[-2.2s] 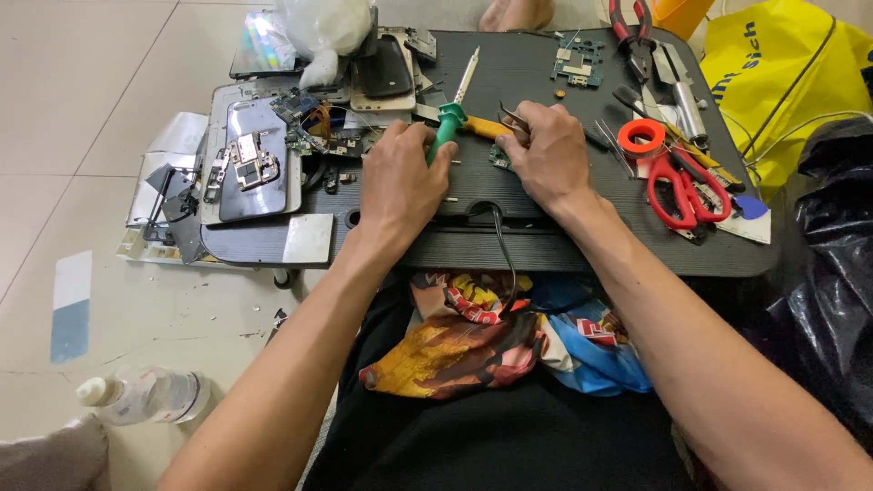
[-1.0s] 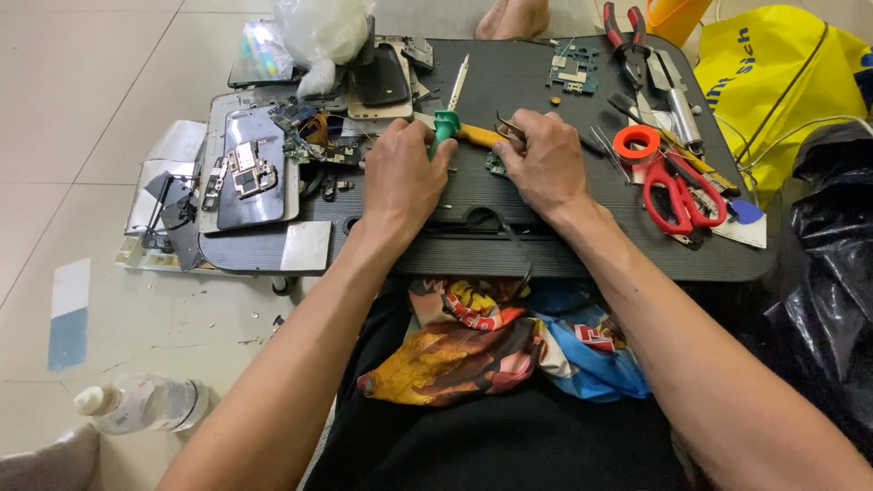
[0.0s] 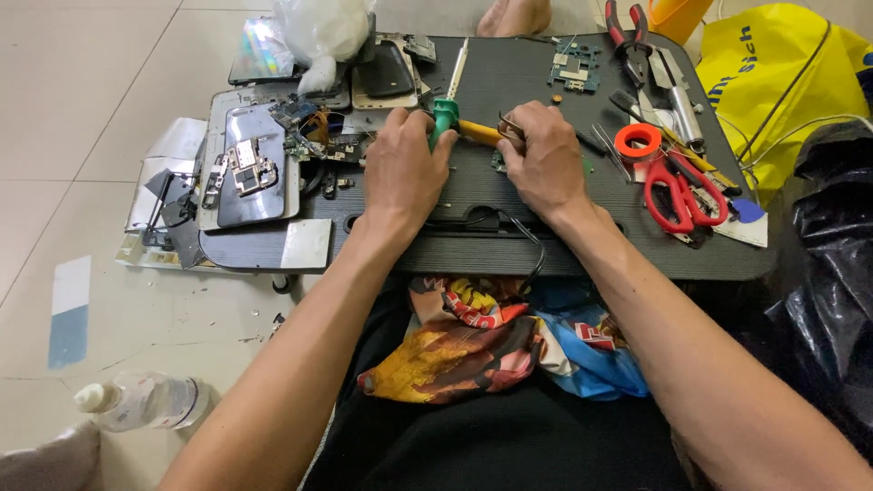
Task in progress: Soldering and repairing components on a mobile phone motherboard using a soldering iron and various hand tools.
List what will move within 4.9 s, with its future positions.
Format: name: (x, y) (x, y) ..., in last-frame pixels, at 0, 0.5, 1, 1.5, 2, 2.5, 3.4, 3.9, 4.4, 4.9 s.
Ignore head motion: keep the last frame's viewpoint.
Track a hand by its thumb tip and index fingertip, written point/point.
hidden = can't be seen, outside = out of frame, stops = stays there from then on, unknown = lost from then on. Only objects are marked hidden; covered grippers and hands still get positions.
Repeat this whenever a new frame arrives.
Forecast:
green soldering iron: (446, 110) (447, 115) (441, 115) (431, 113) stops
metal tweezers: (511, 128) (510, 129) (506, 128) (489, 128) (495, 127) (489, 126) (491, 128) (523, 134) (558, 142) (559, 166)
green circuit board: (503, 162) (503, 162) (503, 162) (503, 162) (503, 162) (503, 162) (503, 162) (503, 162) (503, 162) (544, 169)
left hand: (450, 135)/(430, 132) (456, 138)/(431, 138) (449, 135)/(428, 128) (437, 135)/(416, 128) (436, 134)/(418, 127) (434, 140)/(414, 129) stops
right hand: (501, 141)/(506, 141) (500, 142)/(507, 141) (494, 135)/(507, 144) (479, 144)/(498, 145) (490, 134)/(500, 144) (480, 145)/(499, 149) (483, 143)/(499, 146) (480, 126)/(510, 136) (561, 140)/(571, 157) (541, 177)/(560, 168)

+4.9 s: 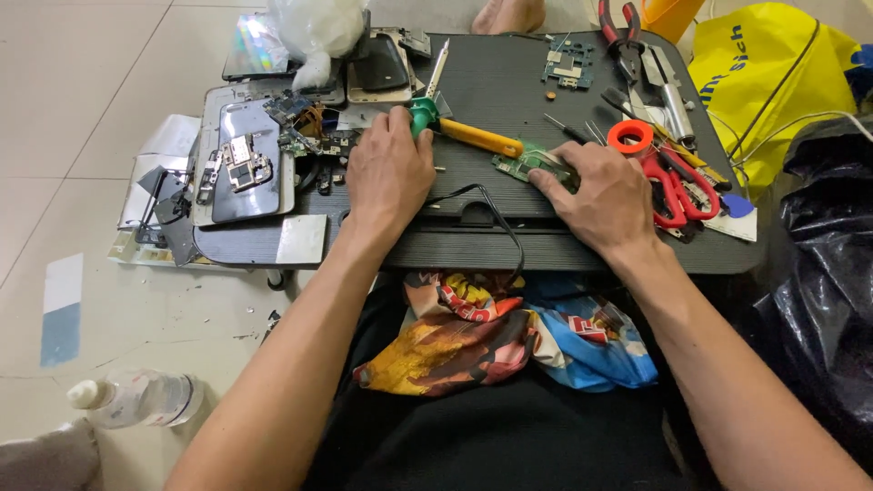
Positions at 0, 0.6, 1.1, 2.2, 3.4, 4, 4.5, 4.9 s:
green soldering iron: (423, 110) (415, 114) (415, 113) (415, 116) (418, 125) (412, 118) (409, 137) (415, 129)
metal tweezers: (554, 162) (563, 163) (566, 158) (570, 147) (500, 153) (393, 88) (394, 134) (392, 124)
green circuit board: (539, 165) (552, 164) (554, 165) (554, 168) (601, 175) stops
left hand: (425, 135)/(407, 129) (416, 137)/(402, 132) (416, 140)/(400, 133) (395, 115)/(390, 113) (510, 170)/(498, 161) (408, 124)/(391, 130) (407, 163)/(386, 181) (409, 147)/(395, 171)
right hand: (536, 173)/(554, 164) (562, 174)/(568, 155) (574, 180)/(574, 156) (569, 157)/(575, 147) (549, 164)/(551, 147) (516, 147)/(524, 137) (505, 149)/(514, 141) (502, 147)/(513, 139)

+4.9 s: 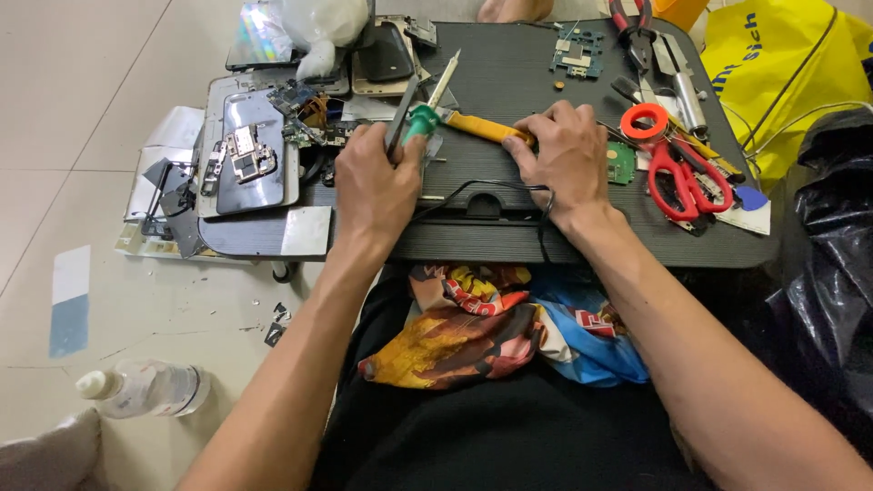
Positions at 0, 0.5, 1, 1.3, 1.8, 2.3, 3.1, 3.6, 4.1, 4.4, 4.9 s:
green soldering iron: (423, 120) (473, 121) (478, 120) (480, 123) (478, 122) (479, 120) (476, 123) (476, 123) (475, 124) (477, 123) (483, 126)
metal tweezers: (400, 116) (464, 124) (469, 127) (468, 124) (444, 108) (417, 85) (443, 119) stops
yellow-handled knife: (469, 124) (483, 130) (486, 131) (489, 132) (492, 133) (487, 129) (455, 129) stops
left hand: (417, 139)/(403, 163) (470, 148)/(452, 163) (472, 145)/(458, 162) (468, 144)/(460, 158) (452, 120)/(456, 150) (438, 96)/(447, 137) (449, 135)/(442, 157) (452, 132)/(442, 138) (451, 137)/(441, 145) (453, 137)/(447, 151) (456, 139)/(447, 166)
right hand: (509, 139)/(520, 131) (504, 142)/(515, 136) (508, 143)/(518, 128) (502, 137)/(518, 126) (477, 167)/(491, 161) (509, 125)/(514, 151) (500, 223)/(509, 224) (481, 224)/(509, 223) (438, 236)/(486, 195) (478, 185)/(494, 187) (464, 133)/(475, 163)

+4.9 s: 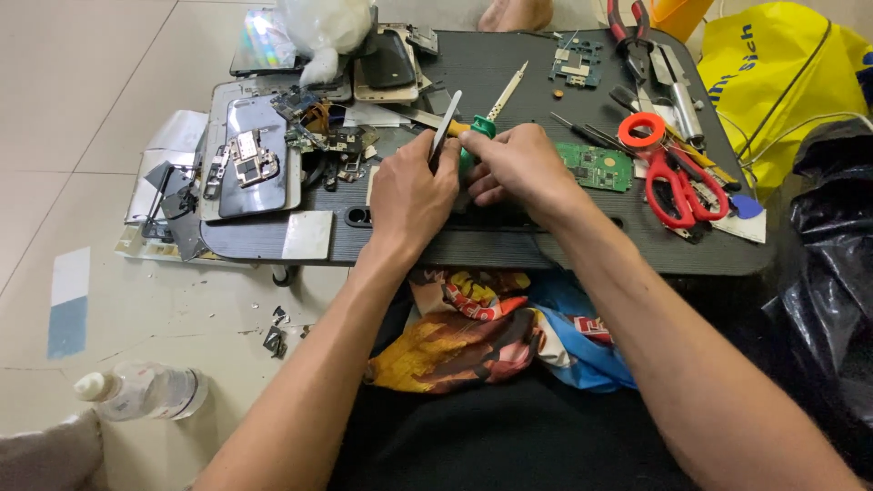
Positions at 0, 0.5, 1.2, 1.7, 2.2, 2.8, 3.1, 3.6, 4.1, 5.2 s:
green soldering iron: (482, 130) (483, 133) (480, 136) (480, 136) (484, 128) (478, 133) (479, 135) (481, 128) (487, 108) (447, 118)
metal tweezers: (443, 127) (297, 106) (188, 162) (162, 152) (315, 120) (351, 114) (352, 110) (353, 104) (350, 95) (233, 143)
white frame stacked with black phone back and logic board: hidden hidden (250, 163) (242, 145) (385, 126) (413, 108) (429, 93) (415, 71) (434, 67) (434, 67)
stack of screen panels with copper patch: hidden hidden hidden hidden (262, 165) (262, 165) (262, 165) (262, 165) (262, 165) (266, 147)
left hand: (454, 143)/(445, 170) (312, 90)/(331, 107) (208, 167)/(209, 190) (194, 154)/(202, 171) (352, 123)/(345, 138) (380, 110)/(380, 135) (387, 129)/(387, 147) (383, 108)/(380, 116) (382, 112)/(377, 125) (262, 155)/(238, 164)
right hand: (462, 137)/(473, 167) (463, 149)/(471, 170) (464, 152)/(467, 177) (462, 151)/(466, 176) (470, 127)/(505, 150) (455, 134)/(458, 151) (467, 119)/(464, 135) (461, 146)/(483, 184) (466, 148)/(474, 170) (436, 162)/(443, 180)

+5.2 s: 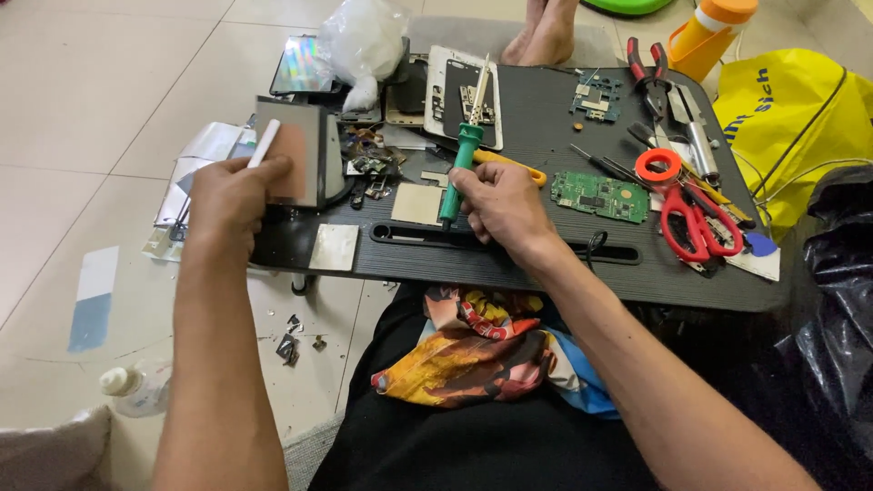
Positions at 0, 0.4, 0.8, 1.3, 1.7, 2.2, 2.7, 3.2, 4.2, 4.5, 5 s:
green soldering iron: (471, 134) (474, 133) (475, 131) (445, 128) (366, 101) (249, 106) (289, 127) (286, 125) (270, 126) (270, 126) (275, 113)
metal tweezers: (262, 147) (221, 130) (384, 114) (398, 112) (353, 127) (269, 125) (304, 147) (301, 145) (295, 141) (293, 139) (299, 129)
stack of screen panels with copper patch: (295, 153) (263, 129) (406, 121) (458, 145) stops
left hand: (289, 160)/(265, 168) (242, 142)/(229, 150) (401, 131)/(394, 137) (418, 120)/(418, 156) (384, 135)/(377, 154) (278, 134)/(268, 134) (304, 150)/(294, 149) (301, 147)/(288, 146) (294, 147)/(285, 149) (294, 147)/(284, 146) (300, 126)/(293, 133)
right hand: (458, 176)/(462, 194) (460, 173)/(463, 192) (461, 175)/(462, 191) (433, 174)/(448, 185) (392, 188)/(408, 182) (432, 231)/(428, 225) (434, 207)/(413, 190) (440, 237)/(449, 244) (469, 264)/(480, 272) (530, 268)/(570, 295) (510, 245)/(536, 267)

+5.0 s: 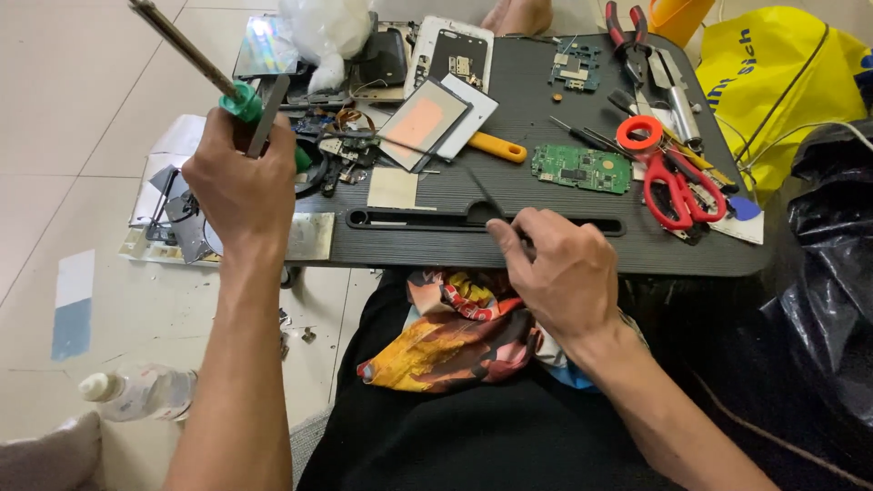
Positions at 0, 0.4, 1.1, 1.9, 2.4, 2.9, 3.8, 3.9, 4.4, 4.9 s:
green soldering iron: (241, 101) (298, 137) (347, 139) (312, 146) (293, 150) (314, 146) (332, 148) (328, 147) (279, 142) (353, 132)
metal tweezers: (267, 117) (324, 153) (357, 166) (332, 169) (317, 174) (332, 174) (342, 178) (341, 177) (307, 155) (375, 153)
left hand: (268, 114)/(262, 122) (331, 151)/(324, 172) (374, 174)/(360, 178) (353, 169)/(338, 169) (330, 172)/(319, 178) (344, 177)/(330, 180) (357, 181)/(340, 180) (356, 181)/(342, 179) (320, 158)/(312, 165) (388, 158)/(384, 162)
right hand: (491, 224)/(518, 245) (514, 205)/(534, 233) (561, 181)/(564, 196) (411, 210)/(420, 210) (396, 199)/(400, 199) (374, 210)/(371, 207) (389, 233)/(393, 223) (391, 241)/(402, 233) (438, 229)/(468, 225) (431, 236)/(462, 231)

